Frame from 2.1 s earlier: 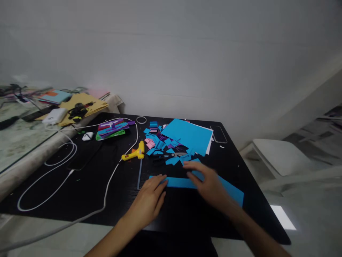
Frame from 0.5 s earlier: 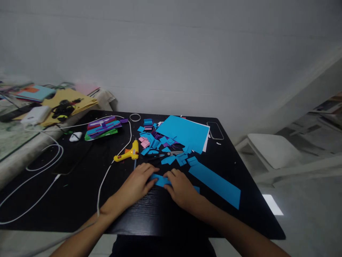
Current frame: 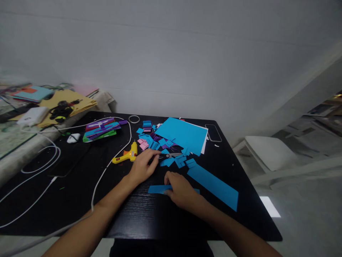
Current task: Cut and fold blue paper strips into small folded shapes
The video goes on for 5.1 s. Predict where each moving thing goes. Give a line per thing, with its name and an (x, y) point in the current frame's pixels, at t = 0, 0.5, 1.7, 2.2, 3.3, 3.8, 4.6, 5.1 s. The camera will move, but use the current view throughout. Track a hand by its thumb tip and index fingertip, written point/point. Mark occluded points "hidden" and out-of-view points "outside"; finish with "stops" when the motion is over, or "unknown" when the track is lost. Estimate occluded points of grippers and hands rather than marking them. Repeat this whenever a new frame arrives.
narrow folded blue paper strip: (173, 190) (163, 182) (160, 187) (155, 186) (152, 189) (152, 193) (151, 196) (150, 197)
left hand: (158, 155)/(162, 154) (162, 158)/(162, 159) (170, 165)/(165, 171) (171, 168)/(166, 171) (171, 172)/(169, 177) (172, 172)/(170, 176) (171, 169)/(168, 174) (171, 170)/(165, 174)
right hand: (168, 190)/(165, 184) (165, 172)/(168, 165) (170, 165)/(170, 167) (171, 165)/(170, 168) (171, 165)/(172, 170) (170, 166)/(171, 173) stops

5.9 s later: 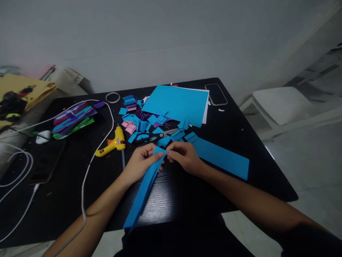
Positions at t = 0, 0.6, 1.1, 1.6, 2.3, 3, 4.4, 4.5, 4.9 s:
narrow folded blue paper strip: (145, 186) (145, 186) (148, 191) (150, 183) (147, 179) (147, 177) (151, 139) (150, 148) (167, 185)
left hand: (166, 153)/(160, 158) (166, 154)/(160, 157) (163, 151)/(160, 157) (167, 154)/(165, 157) (166, 153)/(164, 157) (166, 154)/(163, 158) (130, 129)/(128, 136) (133, 130)/(132, 138) (167, 158)/(161, 163)
right hand: (166, 153)/(167, 157) (166, 154)/(166, 157) (164, 155)/(166, 158) (165, 150)/(168, 154) (167, 148)/(169, 151) (168, 146)/(170, 151) (170, 153)/(175, 156) (167, 176)/(169, 174) (164, 152)/(162, 148)

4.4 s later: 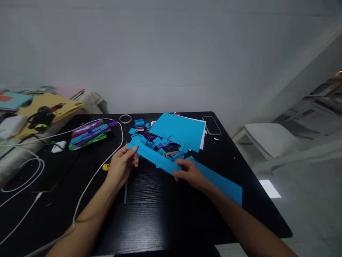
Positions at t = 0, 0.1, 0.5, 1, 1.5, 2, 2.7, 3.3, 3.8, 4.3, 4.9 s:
narrow folded blue paper strip: (156, 158) (154, 166) (166, 205) (161, 202) (160, 202) (159, 204) (155, 197) (154, 198) (154, 194) stops
left hand: (140, 147)/(136, 153) (143, 148)/(139, 156) (168, 178)/(161, 182) (170, 180)/(163, 184) (168, 177)/(162, 187) (168, 176)/(161, 187) (166, 174)/(164, 169) (165, 174)/(167, 167) stops
right hand: (171, 173)/(175, 177) (167, 196)/(169, 194) (166, 171)/(164, 168) (166, 171)/(168, 168) (167, 169)/(168, 166) (167, 169)/(168, 166) (168, 166)/(169, 163) (169, 166)/(169, 162) (169, 165)/(169, 163) (169, 165)/(169, 161) (166, 169)/(169, 163)

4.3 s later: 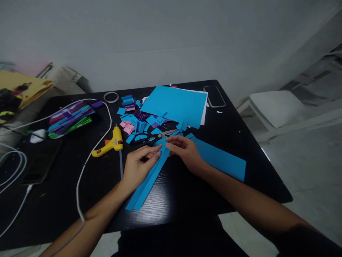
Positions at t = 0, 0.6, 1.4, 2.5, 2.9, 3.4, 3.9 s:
narrow folded blue paper strip: (150, 175) (150, 175) (153, 178) (177, 171) (161, 158) (161, 162) (163, 162)
left hand: (161, 154)/(163, 146) (161, 154)/(164, 147) (163, 153)/(161, 156) (160, 154)/(156, 155) (144, 159)/(134, 154) (143, 165)/(140, 155) (157, 171)/(162, 167)
right hand: (165, 145)/(165, 141) (162, 151)/(166, 143) (164, 149)/(168, 152) (158, 159)/(161, 161) (168, 161)/(162, 159) (170, 170)/(161, 169) (170, 169)/(165, 170)

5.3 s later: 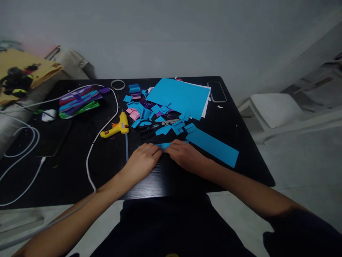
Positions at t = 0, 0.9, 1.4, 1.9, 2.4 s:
left hand: (158, 153)/(160, 154) (159, 155)/(161, 156) (159, 161)/(164, 153) (157, 153)/(159, 156) (160, 156)/(161, 156)
right hand: (170, 152)/(168, 157) (174, 158)/(167, 158) (176, 162)/(165, 156) (172, 153)/(167, 153) (171, 154)/(167, 153)

